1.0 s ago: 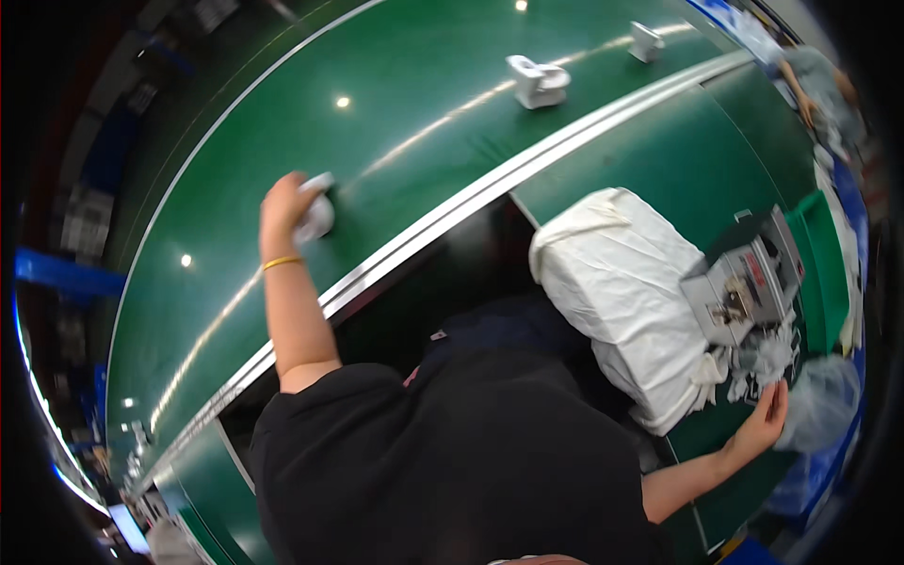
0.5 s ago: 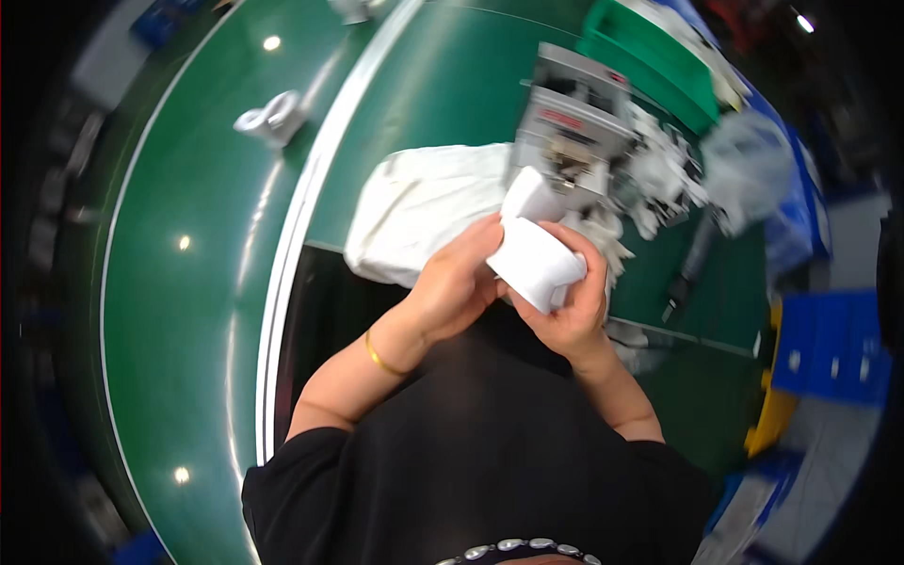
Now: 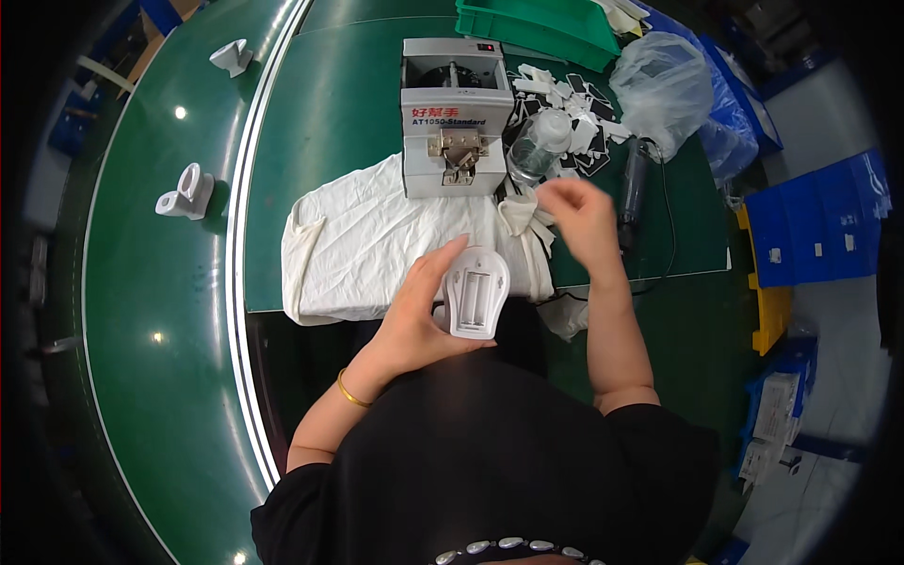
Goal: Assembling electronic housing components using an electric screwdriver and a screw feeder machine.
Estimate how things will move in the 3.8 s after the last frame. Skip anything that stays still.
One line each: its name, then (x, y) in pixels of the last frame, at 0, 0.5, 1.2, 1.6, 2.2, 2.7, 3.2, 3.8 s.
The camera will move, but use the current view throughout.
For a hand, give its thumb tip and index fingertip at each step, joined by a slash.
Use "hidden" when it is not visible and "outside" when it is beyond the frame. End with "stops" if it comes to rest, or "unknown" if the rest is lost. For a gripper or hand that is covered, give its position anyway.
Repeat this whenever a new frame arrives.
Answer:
white toilet-shaped plastic housing: (476, 292) (459, 286) (458, 292) (456, 303) (451, 297) (454, 306) (452, 311) (460, 287)
white plastic battery cover: hidden (585, 166) (470, 254) (460, 268) (458, 305) (457, 316) (454, 326) (461, 297)
left hand: (484, 343)/(468, 239) (474, 329)/(436, 238) (472, 331)/(435, 239) (467, 330)/(452, 255) (469, 334)/(428, 241) (466, 349)/(428, 251) (444, 317)/(426, 254) (463, 325)/(464, 271)
right hand: (539, 200)/(538, 193) (584, 184)/(595, 161) (490, 267)/(480, 243) (472, 275)/(467, 260) (464, 292)/(459, 265) (468, 298)/(469, 252) (459, 315)/(457, 268) (627, 176)/(657, 171)

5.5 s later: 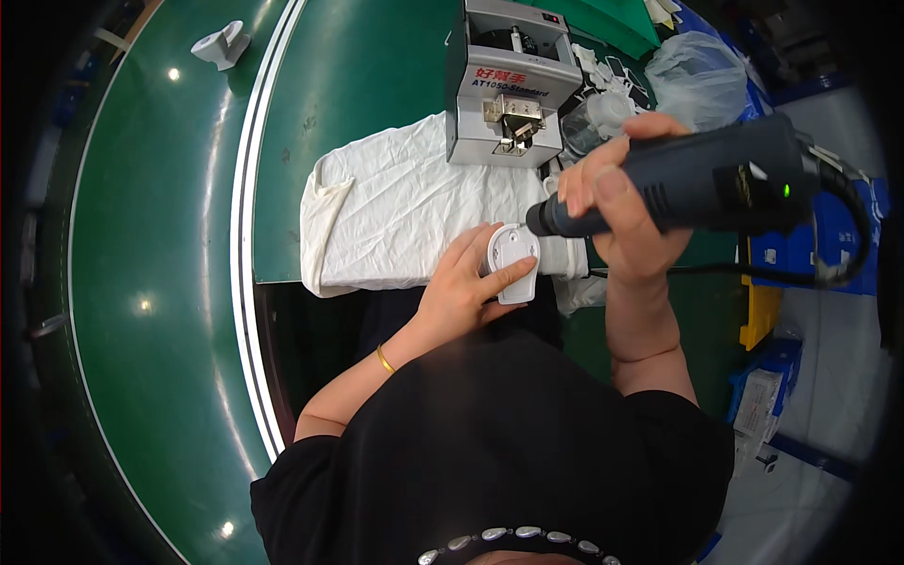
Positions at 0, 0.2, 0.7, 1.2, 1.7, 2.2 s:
white toilet-shaped plastic housing: (513, 263) (514, 265) (513, 265) (514, 266) (516, 258) (491, 234)
dark gray electric screwdriver: (678, 181) (673, 209) (660, 217) (645, 196) (668, 163) (669, 178)
left hand: (512, 301)/(535, 264) (513, 302)/(537, 265) (514, 302)/(535, 262) (514, 305)/(536, 265) (511, 296)/(537, 266) (452, 255)/(452, 224)
right hand: (603, 177)/(627, 115) (597, 202)/(623, 139) (576, 209)/(609, 153) (563, 202)/(594, 141) (625, 158)/(634, 101) (663, 159)/(665, 157)

